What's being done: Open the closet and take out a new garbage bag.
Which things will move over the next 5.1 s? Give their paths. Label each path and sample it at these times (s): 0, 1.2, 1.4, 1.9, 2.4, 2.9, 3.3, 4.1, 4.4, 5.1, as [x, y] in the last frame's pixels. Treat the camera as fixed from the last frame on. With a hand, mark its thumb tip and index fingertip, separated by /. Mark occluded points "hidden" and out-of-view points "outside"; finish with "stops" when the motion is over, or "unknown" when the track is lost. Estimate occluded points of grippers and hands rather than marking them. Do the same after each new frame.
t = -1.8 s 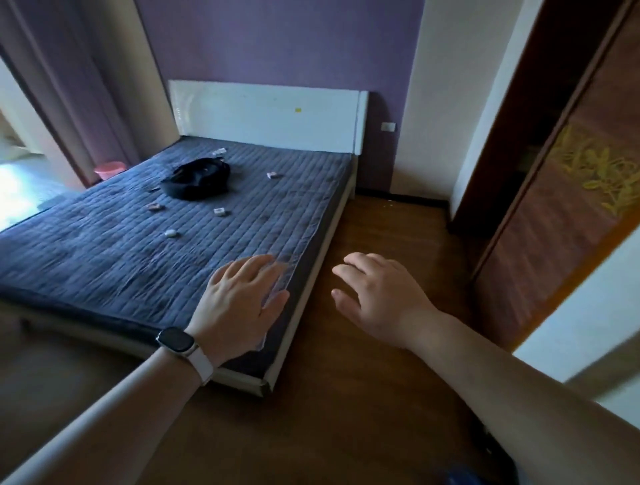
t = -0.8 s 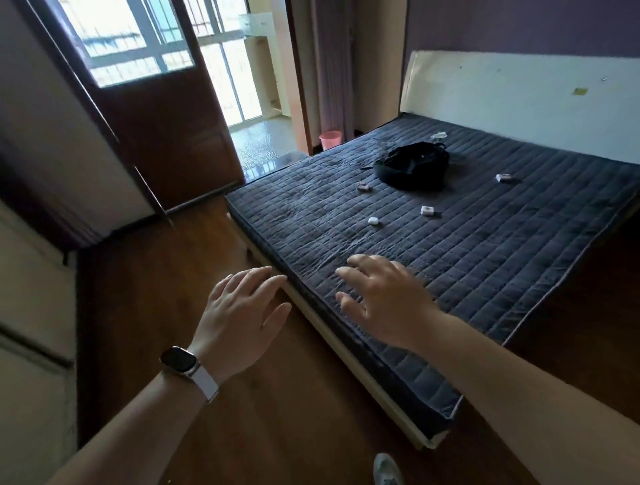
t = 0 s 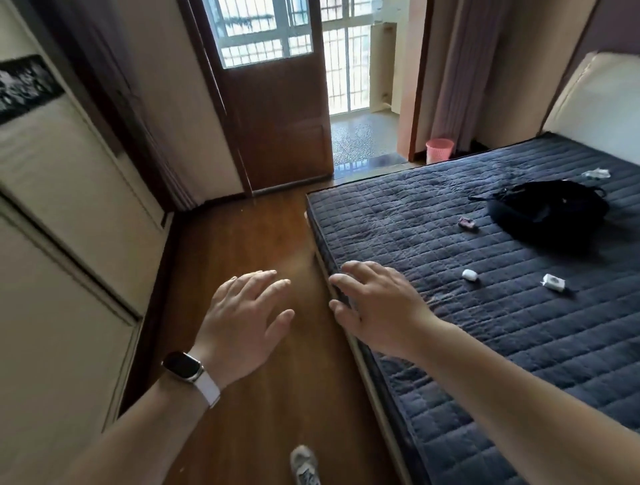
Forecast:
white sliding closet door with black floral band: [70, 185] [70, 185] [70, 185] [70, 185] [70, 185] [70, 185] [70, 185] outside outside outside
left hand: [289, 313]/[284, 285] [224, 165]/[220, 161] [217, 158]/[212, 153] [161, 160]/[154, 157] [91, 157]/[84, 156] [49, 149]/[37, 149] outside outside outside outside
right hand: [335, 304]/[336, 284] [246, 151]/[245, 153] [236, 143]/[235, 145] [175, 143]/[171, 143] [108, 142]/[102, 139] [70, 138]/[60, 136] [30, 124]/[18, 124] outside outside outside

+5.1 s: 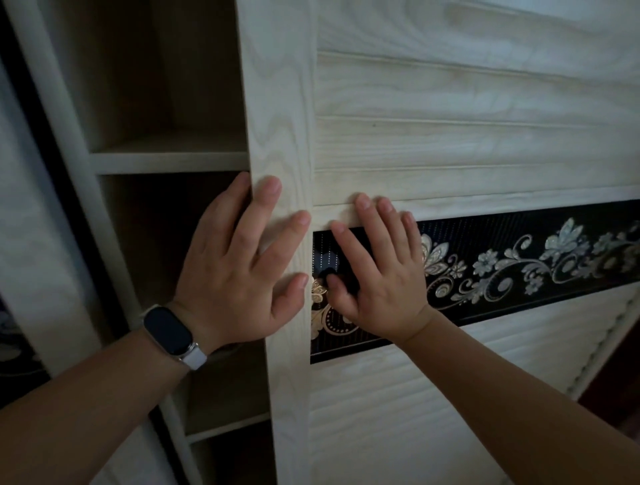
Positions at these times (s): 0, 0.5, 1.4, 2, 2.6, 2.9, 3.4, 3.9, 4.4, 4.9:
white sliding closet door with black floral band: [450, 220] [583, 213] [618, 219] [426, 341] stops
white plastic bag with red print: hidden [269, 282] [269, 282] [269, 282] [269, 282] [269, 282] [259, 298] [261, 336] outside hidden
left hand: [302, 264]/[299, 203] [418, 247]/[429, 194] [455, 254]/[470, 208] [289, 337]/[275, 322] [247, 362]/[230, 345] [236, 371]/[232, 371] [254, 359]/[252, 365] [289, 385]/[287, 387] outside unknown
right hand: [328, 263]/[338, 208] [432, 247]/[450, 200] [473, 243]/[490, 200] [392, 327]/[386, 303] [320, 359]/[325, 349] [315, 362]/[322, 358] [315, 359]/[320, 364] [330, 411]/[333, 407] outside unknown

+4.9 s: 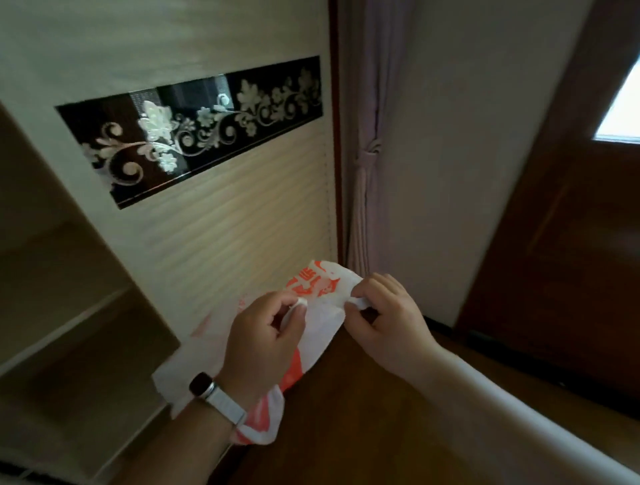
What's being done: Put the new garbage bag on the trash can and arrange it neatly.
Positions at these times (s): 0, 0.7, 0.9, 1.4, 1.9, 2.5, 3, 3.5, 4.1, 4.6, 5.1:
white plastic bag with red print: [270, 340] [555, 274] [567, 237] outside outside outside outside hidden hidden hidden hidden
left hand: [304, 304]/[304, 308] [546, 248]/[547, 252] [566, 225]/[569, 232] outside outside outside outside unknown
right hand: [348, 303]/[352, 306] [620, 283]/[621, 289] [636, 266]/[639, 271] outside outside outside unknown

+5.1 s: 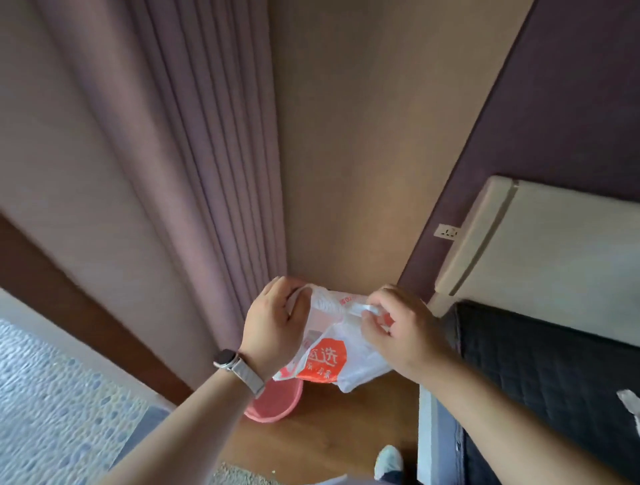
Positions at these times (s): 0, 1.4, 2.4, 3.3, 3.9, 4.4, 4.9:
white plastic bag with red print: [328, 342] [273, 287] [274, 370] [270, 391] [264, 387] [264, 390] [268, 387]
left hand: [303, 291]/[306, 293] [278, 306]/[276, 299] [252, 384]/[252, 378] [261, 399]/[258, 398] [256, 399]/[253, 401] [260, 401]/[258, 400] [261, 404]/[262, 403]
right hand: [367, 310]/[373, 313] [284, 298]/[284, 296] [292, 373]/[277, 356] [265, 381]/[260, 378] [281, 389]/[281, 390] [272, 391]/[266, 386] [285, 379]/[286, 379]

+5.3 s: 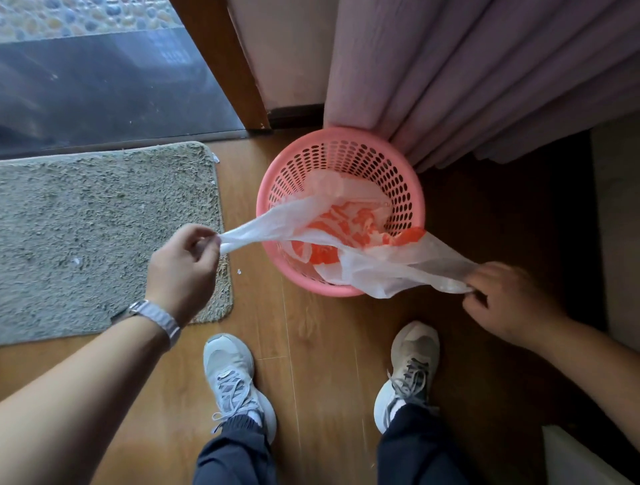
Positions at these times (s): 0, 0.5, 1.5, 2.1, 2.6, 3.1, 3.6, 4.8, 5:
white plastic bag with red print: [345, 235] [347, 238] [381, 269] [348, 253] [341, 250] [355, 252] [341, 230] [327, 274] [321, 265]
left hand: [219, 239]/[219, 239] [300, 275]/[306, 266] [339, 314]/[350, 288] [290, 291]/[284, 285] [263, 296]/[267, 291] [326, 290]/[328, 263] [298, 192]/[293, 147] [277, 234]/[274, 230] [293, 228]/[295, 197]
right hand: [469, 296]/[470, 296] [377, 285]/[386, 263] [366, 328]/[379, 341] [401, 299]/[381, 288] [406, 297]/[385, 285] [375, 293]/[370, 284] [367, 231]/[371, 180] [357, 245]/[350, 221] [329, 255]/[310, 229]

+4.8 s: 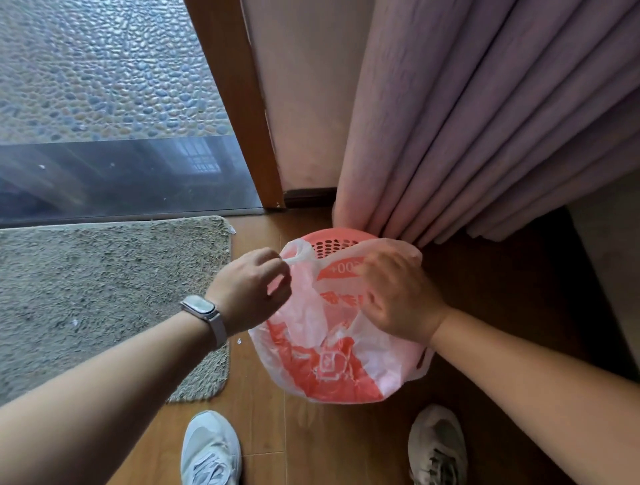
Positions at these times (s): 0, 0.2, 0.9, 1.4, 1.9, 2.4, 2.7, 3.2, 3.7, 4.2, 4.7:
white plastic bag with red print: [335, 325] [328, 320] [333, 320] [338, 323] [336, 324] [341, 332] [341, 331] [346, 332] [331, 276] [323, 268] [320, 259]
pink perforated trash can: [338, 315] [338, 315] [338, 316] [339, 320] [339, 321] [343, 329] [343, 329] [348, 331] [333, 276] [323, 266] [320, 259]
left hand: [288, 279]/[284, 278] [302, 280]/[305, 252] [288, 250]/[290, 249] [266, 277]/[265, 282] [285, 278]/[280, 262] [288, 275]/[280, 276] [309, 271]/[294, 251] [310, 258]/[310, 246] [269, 235]/[269, 231] [299, 308]/[295, 280] [280, 313]/[278, 313]
right hand: [365, 296]/[357, 272] [336, 309]/[318, 283] [335, 242]/[342, 233] [325, 240]/[347, 243] [307, 272]/[296, 249] [301, 263]/[309, 250] [363, 282]/[368, 252] [398, 289]/[405, 279] [395, 275]/[410, 242] [362, 329]/[363, 289] [352, 325]/[360, 320]

